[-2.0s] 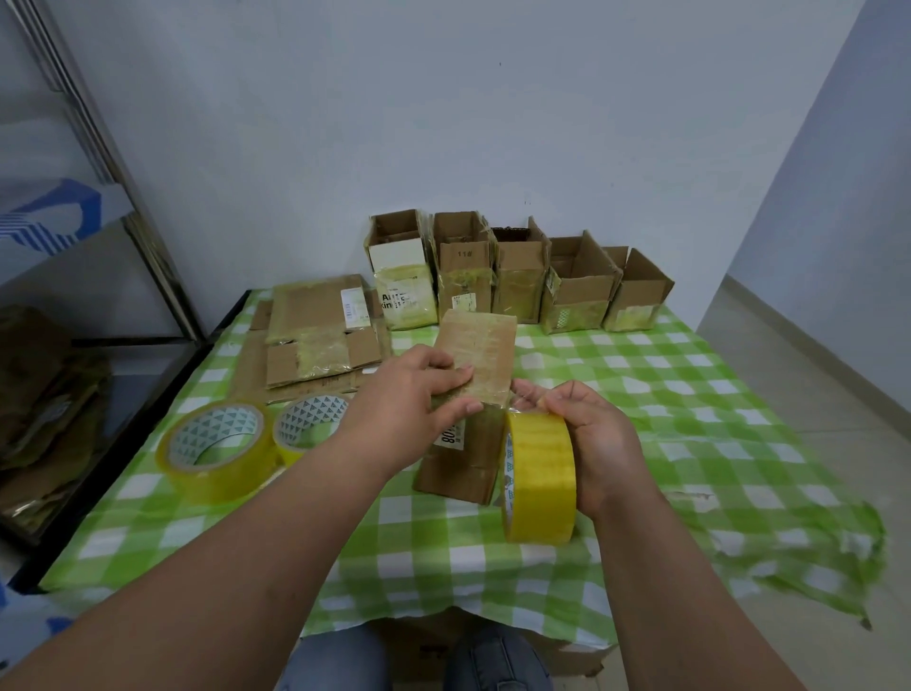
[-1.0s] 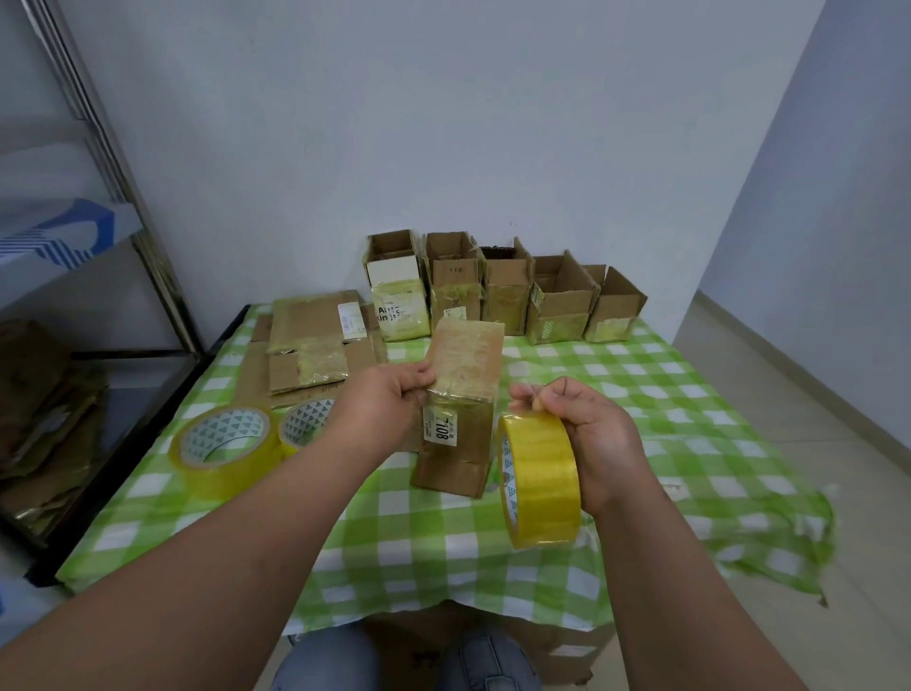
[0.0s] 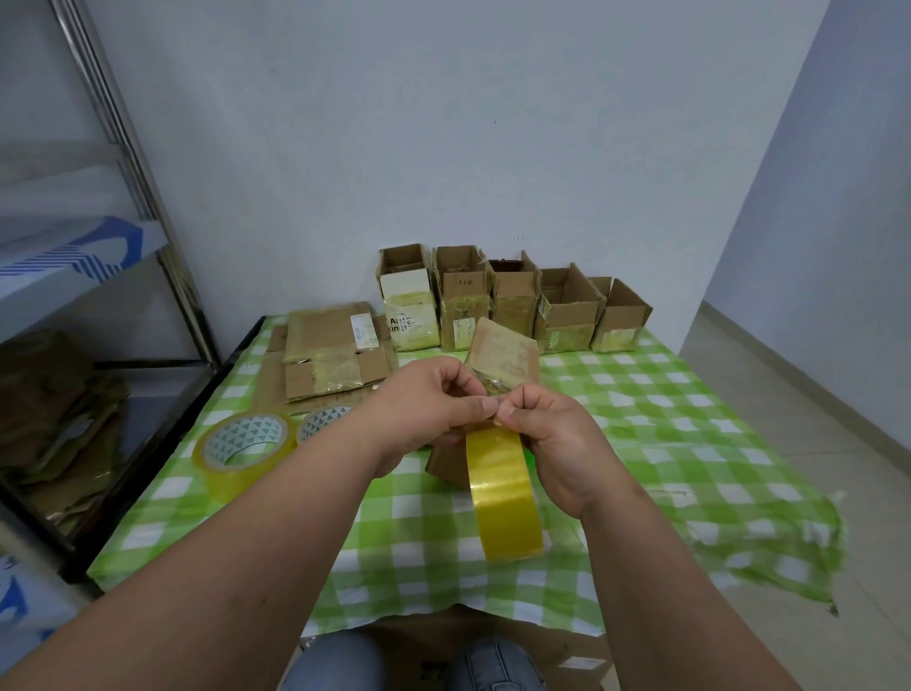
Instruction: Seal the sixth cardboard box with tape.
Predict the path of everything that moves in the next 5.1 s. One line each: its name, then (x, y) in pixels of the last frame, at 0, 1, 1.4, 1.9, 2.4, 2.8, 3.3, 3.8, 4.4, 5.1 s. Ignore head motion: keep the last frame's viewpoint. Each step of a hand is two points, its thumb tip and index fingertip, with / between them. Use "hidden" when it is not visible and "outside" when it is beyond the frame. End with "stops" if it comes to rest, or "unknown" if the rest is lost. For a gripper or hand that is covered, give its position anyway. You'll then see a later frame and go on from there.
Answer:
small cardboard box with 108 label: (488, 392) (488, 392) (488, 392) (488, 392) (488, 392) (483, 397) (478, 396) (477, 398) (472, 398) (468, 400)
large yellow tape roll: (503, 492) (501, 433) (542, 425) (611, 423) (590, 444) (561, 448) (554, 450) (549, 451) (543, 450) (537, 450)
left hand: (497, 407)/(481, 403) (444, 358)/(439, 365) (453, 348)/(454, 357) (450, 336)/(450, 338) (447, 369)/(442, 370) (444, 393)/(437, 394) (432, 401)/(442, 394) (450, 394)/(451, 389) (440, 395)/(454, 368) (439, 394)/(447, 370)
right hand: (493, 413)/(500, 420) (517, 445)/(499, 437) (588, 402)/(552, 412) (608, 363)/(618, 400) (572, 384)/(580, 400) (546, 393)/(542, 394) (529, 404)/(521, 408) (496, 414)/(521, 406) (484, 402)/(516, 403) (477, 405)/(513, 399)

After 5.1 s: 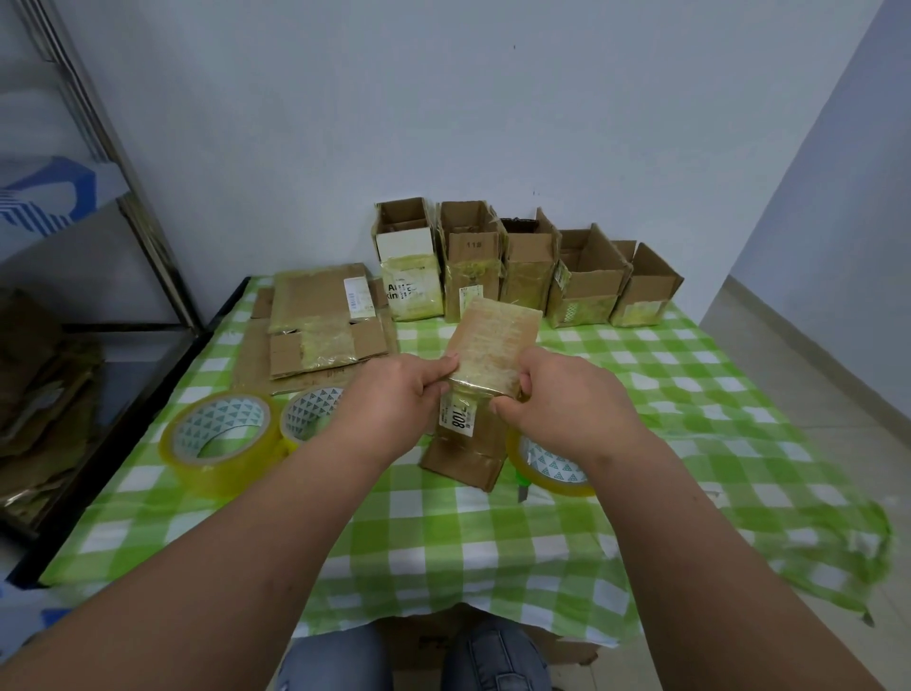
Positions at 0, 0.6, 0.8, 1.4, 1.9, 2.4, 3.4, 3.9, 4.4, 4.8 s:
small cardboard box with 108 label: (478, 388) (478, 387) (481, 387) (495, 370) (497, 365) (493, 357) (493, 349) stops
large yellow tape roll: (558, 450) (565, 446) (569, 443) (500, 456) (477, 452) (470, 463) stops
green utility knife: (522, 480) (522, 480) (522, 480) (522, 480) (522, 480) (522, 480) (552, 411) (483, 383) (465, 384) (466, 386)
left hand: (444, 379)/(454, 350) (457, 386)/(451, 350) (448, 381)/(453, 351) (488, 378)/(443, 327) (468, 361)/(449, 324) (450, 337)/(412, 310) (466, 401)/(454, 399) (462, 399)/(450, 409) (471, 402)/(454, 404) (459, 403)/(455, 401)
right hand: (489, 393)/(532, 389) (508, 415)/(533, 395) (539, 429)/(536, 384) (497, 435)/(503, 387) (473, 459)/(490, 411) (471, 484)/(485, 419) (556, 413)/(547, 412) (497, 376)/(473, 362) (477, 378)/(461, 361) (476, 372)/(458, 366)

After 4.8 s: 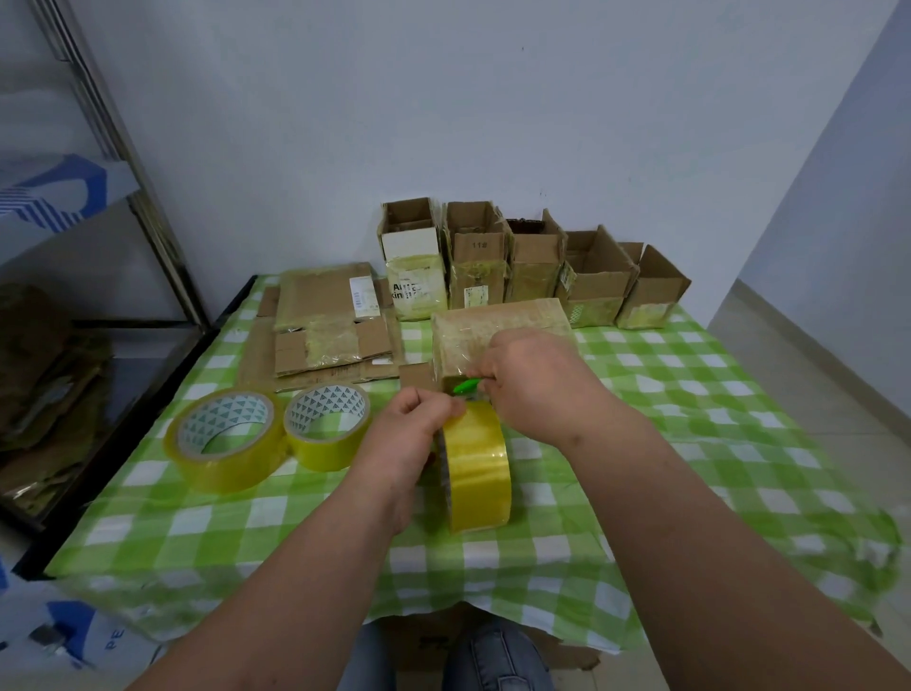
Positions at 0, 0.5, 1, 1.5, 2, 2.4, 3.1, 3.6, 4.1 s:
large yellow tape roll: (474, 466) (462, 466) (465, 473) (468, 475) (473, 477) (469, 475) (449, 475) (432, 473) (411, 475)
green utility knife: (468, 386) (516, 407) (531, 439) stops
left hand: (462, 404)/(458, 402) (452, 403)/(451, 406) (468, 408)/(476, 405) (474, 412)/(472, 408) (482, 409)/(477, 411) (472, 400)/(453, 356) (440, 379)/(442, 392) (390, 401)/(408, 371) (412, 371)/(419, 343)
right hand: (480, 373)/(461, 366) (523, 398)/(509, 389) (515, 395)/(506, 388) (476, 397)/(473, 403) (481, 382)/(477, 396) (480, 381)/(474, 392) (449, 402)/(489, 367) (410, 462)/(412, 394) (489, 378)/(489, 379)

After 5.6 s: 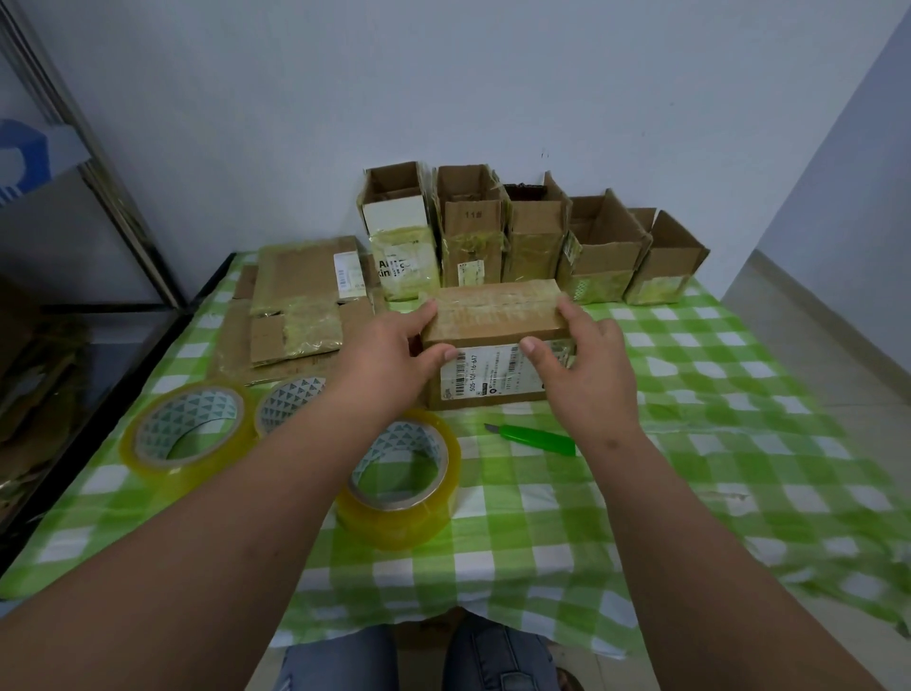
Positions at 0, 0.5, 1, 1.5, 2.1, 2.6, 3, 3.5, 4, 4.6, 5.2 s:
small cardboard box with 108 label: (497, 342) (497, 342) (496, 344) (499, 345) (508, 337) (515, 289) (530, 276) (719, 266) (811, 280) (725, 256) (682, 253)
left hand: (455, 340)/(427, 288) (451, 294)/(423, 298) (450, 311)/(422, 290) (455, 312)/(437, 312) (438, 338)/(437, 326) (426, 343)/(428, 312) (452, 328)/(458, 300) (589, 288)/(574, 242) (665, 272)/(681, 218) (648, 248)/(647, 250) (589, 257)/(609, 242)
right hand: (524, 333)/(568, 287) (549, 314)/(567, 320) (543, 324)/(566, 283) (543, 336)/(547, 311) (603, 320)/(584, 328) (568, 357)/(601, 316) (589, 332)/(608, 313) (705, 325)/(792, 302) (765, 313)/(871, 312) (695, 292)/(769, 273) (668, 287)/(749, 270)

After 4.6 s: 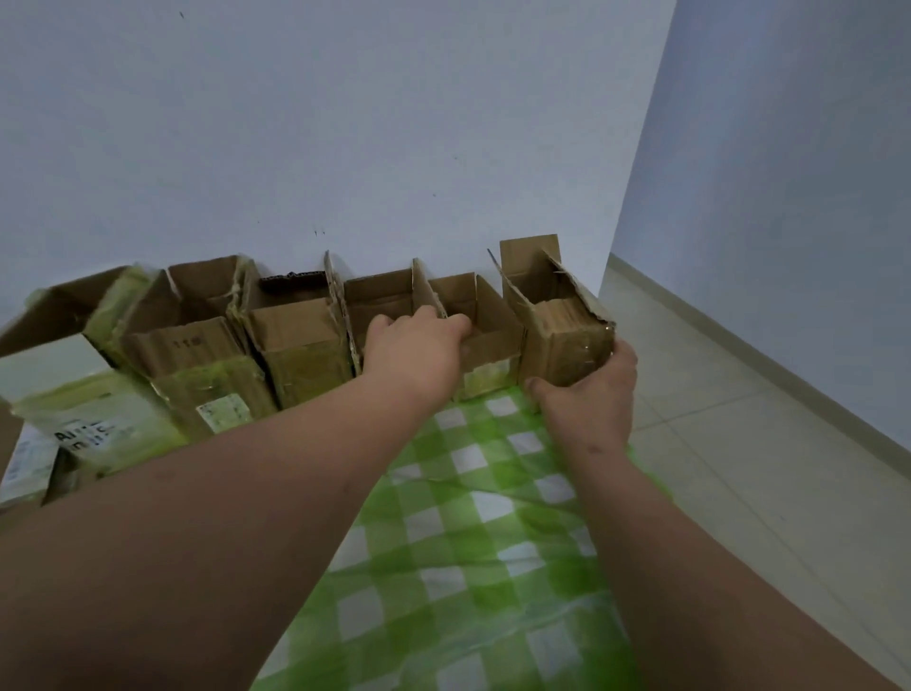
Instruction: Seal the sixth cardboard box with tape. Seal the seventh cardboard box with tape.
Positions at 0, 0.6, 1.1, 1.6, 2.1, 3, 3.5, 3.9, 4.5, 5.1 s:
small cardboard box with 108 label: (557, 321) (512, 322) (522, 316) stops
cardboard box with white barcode label: (26, 463) (26, 463) (26, 463) (26, 463) (26, 463) outside outside (1, 347) (222, 462) (237, 448)
left hand: (457, 335)/(461, 333) (385, 360)/(413, 331) (376, 415)/(409, 329) outside outside outside outside outside outside outside
right hand: (526, 377)/(603, 339) (494, 376)/(581, 338) (480, 442)/(511, 381) (90, 638)/(86, 544) outside outside outside outside (291, 560)/(284, 462) (307, 485)/(325, 393)

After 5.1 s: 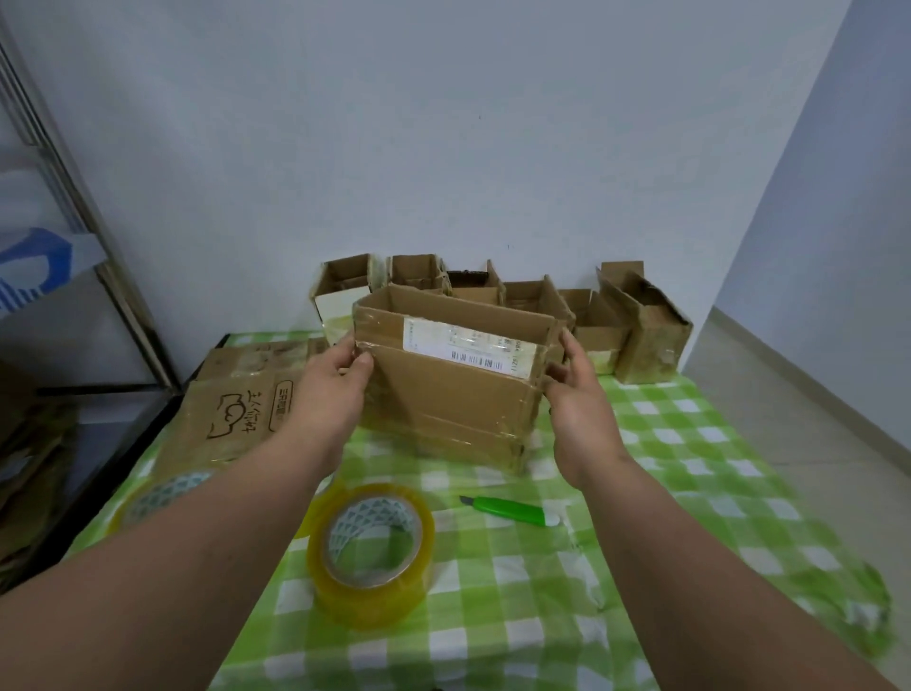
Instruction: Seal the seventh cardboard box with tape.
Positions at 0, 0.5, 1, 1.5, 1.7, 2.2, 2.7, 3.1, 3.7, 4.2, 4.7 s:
cardboard box with white barcode label: (451, 375) (471, 393) (448, 389) (449, 404) (445, 404) (442, 409) (444, 417) (443, 417) (443, 436) (430, 435) (435, 436)
left hand: (365, 351)/(374, 321) (387, 370)/(372, 327) (358, 363)/(340, 335) (389, 392)/(386, 350) (384, 388)/(361, 345) (366, 375)/(347, 320) (362, 380)/(378, 367) (409, 411)/(379, 360) (392, 428)/(373, 373) (365, 414)/(350, 353) (273, 477)/(290, 436)
right hand: (541, 377)/(554, 331) (562, 347)/(536, 345) (550, 356)/(520, 338) (515, 372)/(508, 391) (510, 370)/(519, 373) (509, 375)/(542, 321) (508, 377)/(507, 371) (504, 379)/(503, 379) (498, 414)/(514, 374) (472, 415)/(469, 390) (344, 625)/(357, 552)

